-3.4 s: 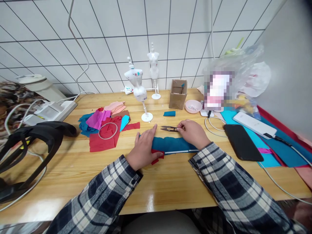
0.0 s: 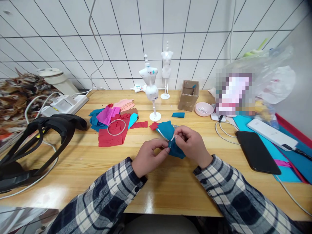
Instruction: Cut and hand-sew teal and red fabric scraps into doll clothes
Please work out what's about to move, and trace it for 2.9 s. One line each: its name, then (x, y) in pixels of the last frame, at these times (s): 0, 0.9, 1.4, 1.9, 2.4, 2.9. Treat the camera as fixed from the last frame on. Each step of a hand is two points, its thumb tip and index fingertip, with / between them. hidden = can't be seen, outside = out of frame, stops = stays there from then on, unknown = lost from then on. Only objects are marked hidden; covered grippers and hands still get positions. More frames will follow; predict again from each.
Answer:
teal fabric strip: (171, 137) (148, 141) (159, 145) (158, 132) (182, 143) (173, 137)
red fabric strip: (154, 126) (154, 126) (154, 126) (134, 125) (156, 142) (154, 148)
white tape backing strip: (167, 138) (191, 118) (190, 90) hidden hidden hidden
left hand: (170, 149)/(171, 152) (133, 140)/(137, 141) (152, 154)/(151, 157) (158, 142)/(158, 146) (149, 135)/(152, 132) (149, 138)/(152, 133)
right hand: (176, 137)/(175, 138) (196, 116)/(197, 118) (196, 91)/(194, 90) (174, 130)/(162, 134) (194, 146)/(196, 147) (193, 129)/(193, 126)

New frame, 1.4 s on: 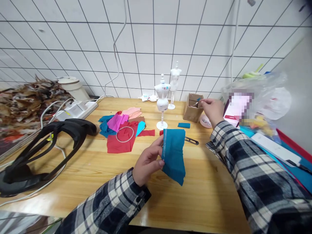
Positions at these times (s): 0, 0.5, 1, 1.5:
teal fabric strip: (174, 154) (169, 141) (191, 153) (181, 147)
red fabric strip: (161, 133) (147, 134) (165, 151) (162, 156)
left hand: (168, 163)/(165, 165) (171, 150)/(169, 154) (159, 144)/(161, 141) (159, 147)/(160, 142)
right hand: (202, 104)/(200, 103) (185, 140)/(173, 144) (203, 156)/(204, 158) (202, 140)/(201, 137)

